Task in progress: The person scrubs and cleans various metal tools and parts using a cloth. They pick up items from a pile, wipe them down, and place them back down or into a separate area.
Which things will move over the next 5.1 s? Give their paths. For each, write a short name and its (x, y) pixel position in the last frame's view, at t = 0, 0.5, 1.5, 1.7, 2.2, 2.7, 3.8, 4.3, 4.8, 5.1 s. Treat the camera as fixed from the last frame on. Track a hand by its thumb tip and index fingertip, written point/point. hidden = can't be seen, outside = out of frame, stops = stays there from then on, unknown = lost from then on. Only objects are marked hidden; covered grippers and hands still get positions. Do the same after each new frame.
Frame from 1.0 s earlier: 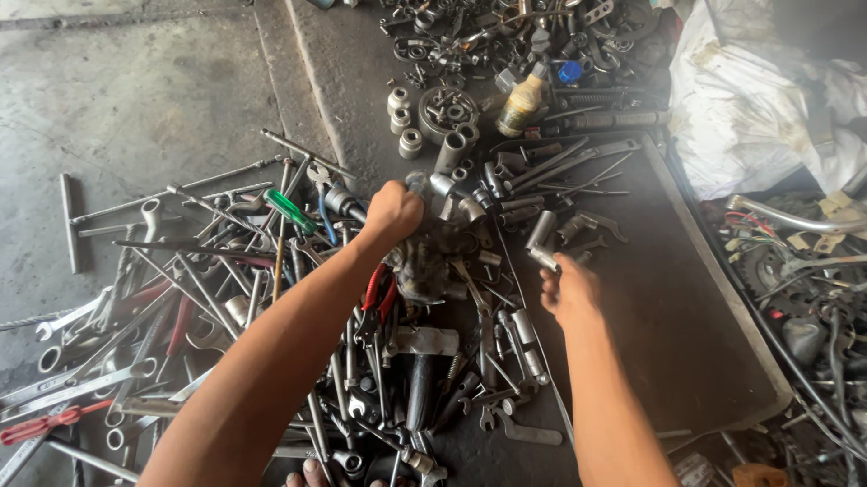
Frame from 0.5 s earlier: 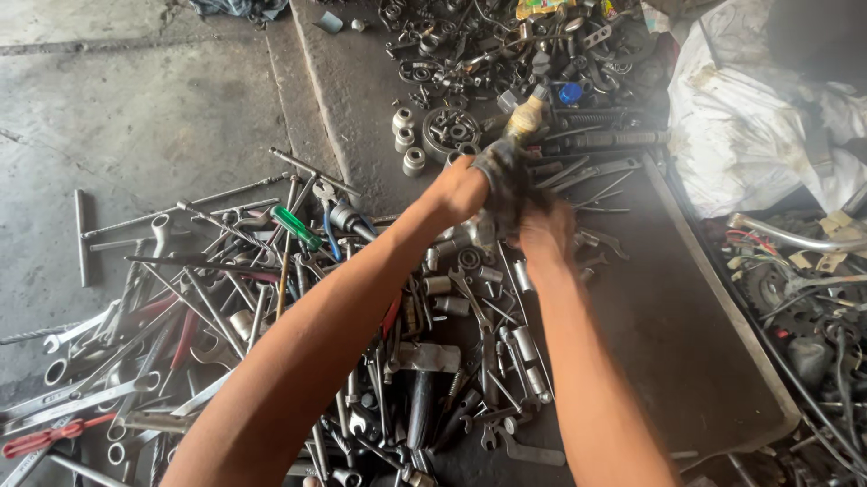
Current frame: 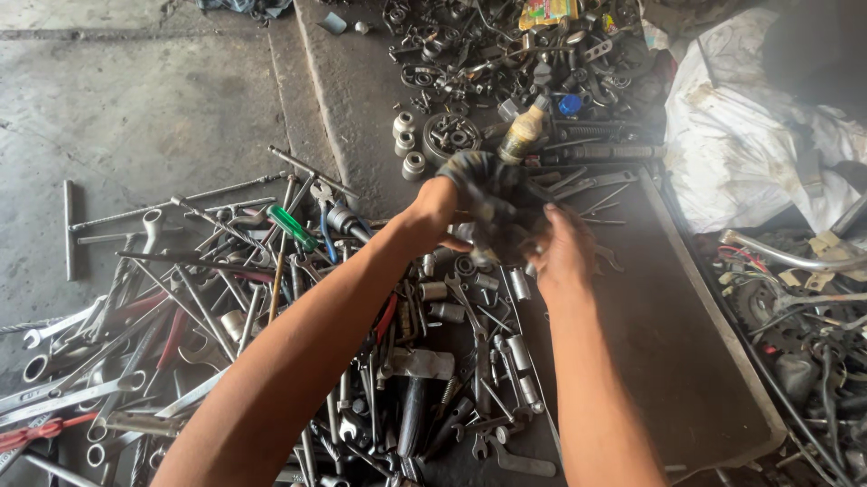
dirty grey cloth: (496, 206) (456, 178) (450, 188) (451, 192) (463, 238) (455, 219) (454, 183) (465, 211) (497, 269) (490, 288)
long combination wrench: (484, 368) (484, 368) (483, 382) (488, 360) hidden hidden (463, 247) (481, 208) (516, 226) (524, 235)
left hand: (455, 170)/(473, 190) (439, 158)/(457, 173) (430, 164)/(454, 178) (431, 161)/(454, 176) (500, 230)/(482, 210) (500, 216)/(500, 220) (444, 162)/(450, 171) (456, 195)/(470, 198) (498, 253)/(503, 251) (485, 250)/(499, 258)
right hand: (547, 209)/(548, 209) (486, 324)/(491, 311) (485, 339)/(485, 334) (502, 314)/(497, 308) (529, 228)/(519, 222) (502, 240)/(490, 255) (469, 288)/(456, 296) (476, 257)/(465, 261) (520, 209)/(491, 217) (504, 222)/(481, 230)

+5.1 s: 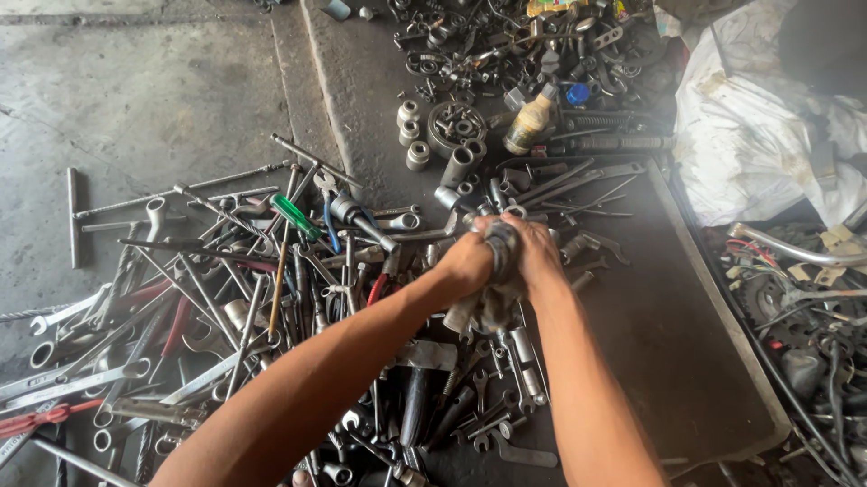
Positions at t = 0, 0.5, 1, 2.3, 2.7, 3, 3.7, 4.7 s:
dirty grey cloth: (493, 277) (511, 305) (494, 291) (481, 168) (478, 175) (467, 197) (494, 221) (448, 139)
long combination wrench: (528, 223) (539, 237) hidden (589, 205) stops
short open-ended wrench: (469, 304) (469, 304) (469, 304) (469, 304) (470, 302) (496, 278) (511, 254) (519, 241)
left hand: (489, 238)/(503, 247) (505, 282)/(510, 279) (497, 264)/(490, 271) (465, 146)/(483, 175) (460, 157)/(474, 182) (447, 183)/(455, 205) (487, 228)/(470, 241) (451, 146)/(460, 155)
right hand: (509, 210)/(485, 218) (562, 196)/(545, 203) (523, 243)/(511, 245) (519, 220)/(514, 220) (470, 290)/(483, 288) (501, 267)/(504, 262) (515, 216)/(507, 237) (541, 268)/(535, 253)

